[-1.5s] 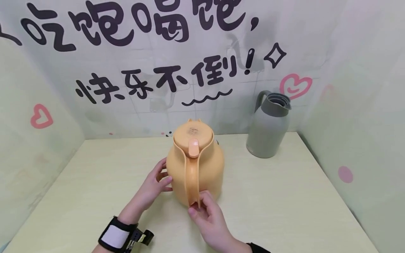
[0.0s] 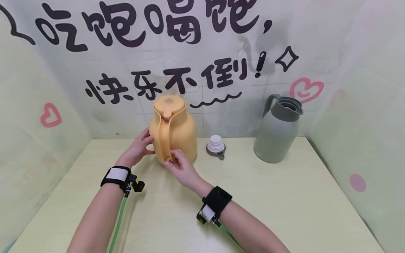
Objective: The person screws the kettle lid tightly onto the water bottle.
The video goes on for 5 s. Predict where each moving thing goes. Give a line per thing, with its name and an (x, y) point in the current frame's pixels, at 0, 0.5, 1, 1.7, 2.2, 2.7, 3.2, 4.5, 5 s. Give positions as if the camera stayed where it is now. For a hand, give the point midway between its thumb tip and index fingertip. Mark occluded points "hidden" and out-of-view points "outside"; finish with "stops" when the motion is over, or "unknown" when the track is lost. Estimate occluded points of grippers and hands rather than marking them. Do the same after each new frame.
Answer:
left hand: (150, 130) (150, 131) (151, 131) (149, 142) (157, 169) (199, 177) (232, 141) (264, 121) (264, 120)
right hand: (160, 160) (159, 160) (159, 160) (178, 162) (216, 165) (254, 160) (280, 152) (278, 141) (279, 141)

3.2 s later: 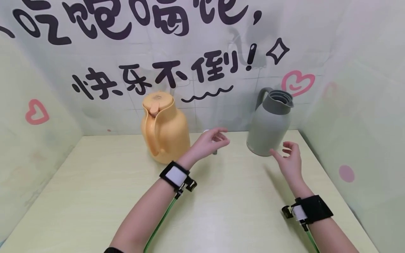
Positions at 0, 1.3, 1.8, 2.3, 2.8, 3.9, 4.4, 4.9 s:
gray thermos jug: (270, 124) (270, 123) (270, 123) (270, 123) (269, 126) (246, 145) (230, 162) (222, 169)
left hand: (223, 136) (256, 115) (256, 114) (256, 115) (256, 118) (229, 143) (213, 161) (206, 168)
right hand: (272, 146) (270, 135) (271, 135) (271, 133) (271, 136) (249, 161) (236, 176) (228, 182)

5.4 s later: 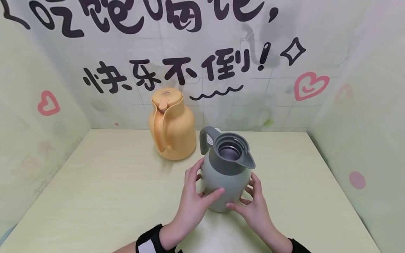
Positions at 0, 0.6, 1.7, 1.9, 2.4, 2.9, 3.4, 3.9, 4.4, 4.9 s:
gray thermos jug: (225, 172) (224, 174) (223, 174) (223, 174) (223, 174) (223, 175) (222, 178) (219, 177) (217, 180) (215, 177)
left hand: (208, 172) (207, 172) (193, 131) (197, 128) (196, 132) (185, 147) (182, 174) (187, 190) (200, 201) (206, 203)
right hand: (231, 186) (230, 186) (234, 198) (227, 210) (222, 209) (227, 196) (226, 187) (226, 182) (224, 177) (222, 172)

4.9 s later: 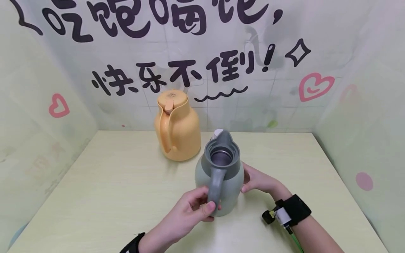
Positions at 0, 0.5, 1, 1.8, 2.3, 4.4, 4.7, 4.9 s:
gray lid with white stopper: (218, 134) (218, 134) (218, 134) (218, 134) (218, 134) hidden hidden (239, 159)
left hand: (212, 202) (216, 202) (220, 203) stops
right hand: (227, 172) (225, 175) (226, 176) (219, 139) (212, 129) unknown

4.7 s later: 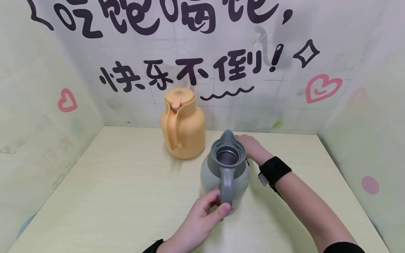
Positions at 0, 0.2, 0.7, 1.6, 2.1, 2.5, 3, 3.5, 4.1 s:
gray lid with white stopper: hidden (246, 157) (246, 152) (246, 147) (249, 148) (249, 148) (249, 146) (248, 140) (250, 133)
right hand: (229, 148) (231, 145) (233, 144) (239, 148) (241, 149) (244, 149) (241, 145) (239, 139) (241, 131)

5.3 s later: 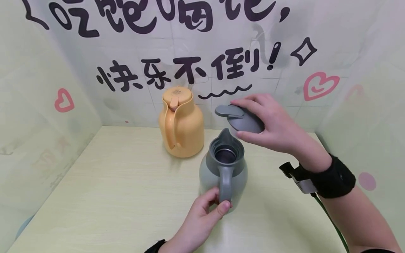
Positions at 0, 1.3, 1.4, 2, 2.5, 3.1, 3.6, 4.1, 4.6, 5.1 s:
gray lid with white stopper: (244, 121) (227, 144) (227, 147) (226, 150) (225, 149) (225, 149) (224, 149) (224, 149) (221, 147) (220, 145)
right hand: (229, 119) (212, 144) (211, 146) (210, 149) (214, 145) (214, 147) stops

